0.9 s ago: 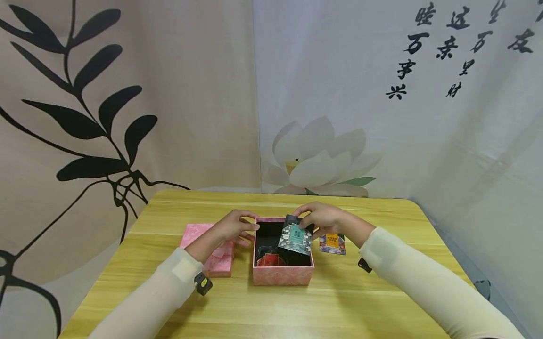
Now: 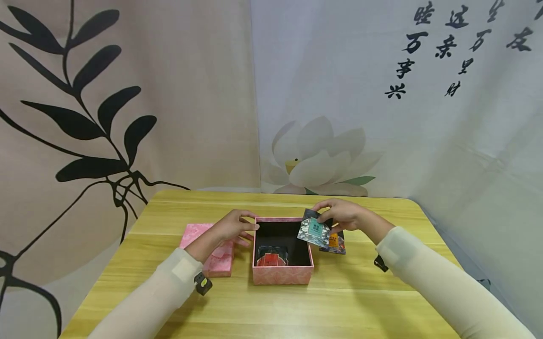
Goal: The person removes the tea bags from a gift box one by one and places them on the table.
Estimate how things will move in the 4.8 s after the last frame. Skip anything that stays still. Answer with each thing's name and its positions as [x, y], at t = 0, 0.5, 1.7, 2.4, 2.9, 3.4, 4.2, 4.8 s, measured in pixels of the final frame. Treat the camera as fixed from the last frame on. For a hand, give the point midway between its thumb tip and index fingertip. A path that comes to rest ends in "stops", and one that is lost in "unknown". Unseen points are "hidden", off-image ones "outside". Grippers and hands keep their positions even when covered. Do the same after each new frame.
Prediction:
tea bag with teal label: [316, 229] [324, 231] [332, 247] [335, 261] [338, 267] [337, 269] [333, 275] [333, 275]
right hand: [308, 216] [317, 218] [325, 236] [328, 250] [331, 251] [332, 252] [335, 247] [334, 241]

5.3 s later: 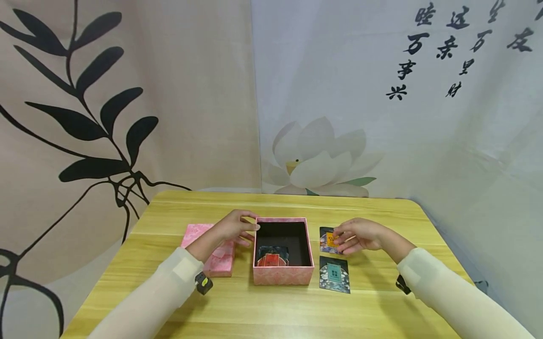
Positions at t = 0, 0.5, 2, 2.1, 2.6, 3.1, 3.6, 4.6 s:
right hand: [329, 232] [319, 225] [278, 216] [276, 217] [269, 221] [264, 225] [264, 229] [265, 242]

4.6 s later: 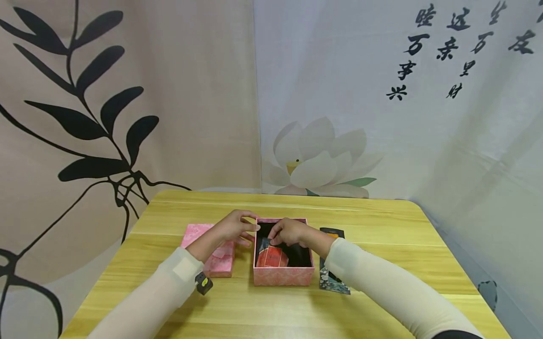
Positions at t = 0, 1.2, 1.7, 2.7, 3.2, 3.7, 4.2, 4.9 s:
tea bag with red-orange label: [272, 254] [276, 245] [278, 240] [298, 236] [312, 235] [323, 242] [336, 253] [339, 278]
right hand: [265, 243] [270, 230] [276, 225] [295, 221] [308, 221] [318, 226] [328, 237] [331, 261]

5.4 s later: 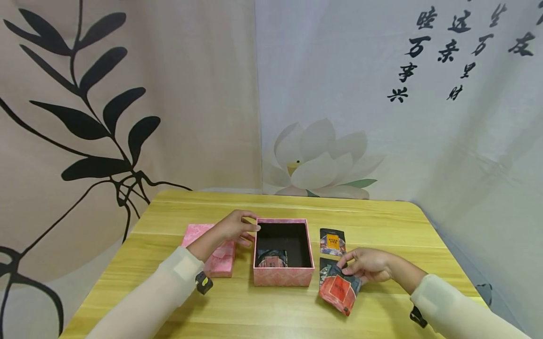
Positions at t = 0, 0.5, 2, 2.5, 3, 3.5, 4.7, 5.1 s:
tea bag with red-orange label: [340, 289] [342, 295] [336, 307] stops
right hand: [336, 271] [342, 279] [346, 301] [348, 303] [349, 303] [348, 293] [320, 238] [305, 225]

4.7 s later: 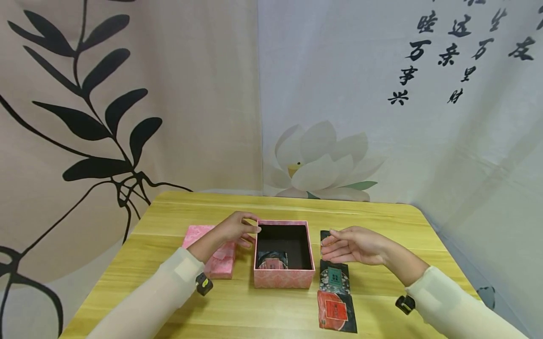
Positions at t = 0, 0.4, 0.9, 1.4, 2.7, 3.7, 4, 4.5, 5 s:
right hand: [321, 239] [306, 227] [293, 217] [282, 218] [266, 227] [264, 250] [266, 248] [267, 242] [267, 240]

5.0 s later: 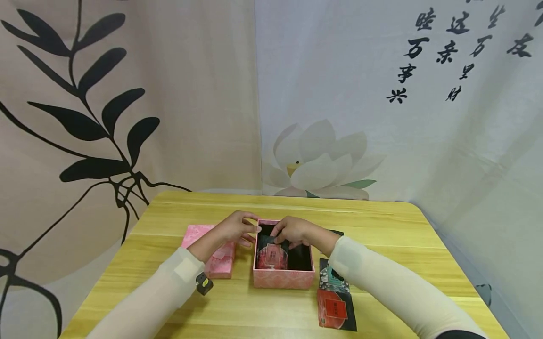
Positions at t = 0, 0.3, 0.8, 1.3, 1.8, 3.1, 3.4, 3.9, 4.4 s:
tea bag with pink label: [273, 253] [274, 250] [278, 243] [291, 238] [314, 225] [362, 229] [365, 232] [364, 237] [362, 242]
right hand: [267, 239] [269, 234] [276, 229] [290, 225] [314, 214] [362, 218] [365, 222] [363, 224] [360, 228]

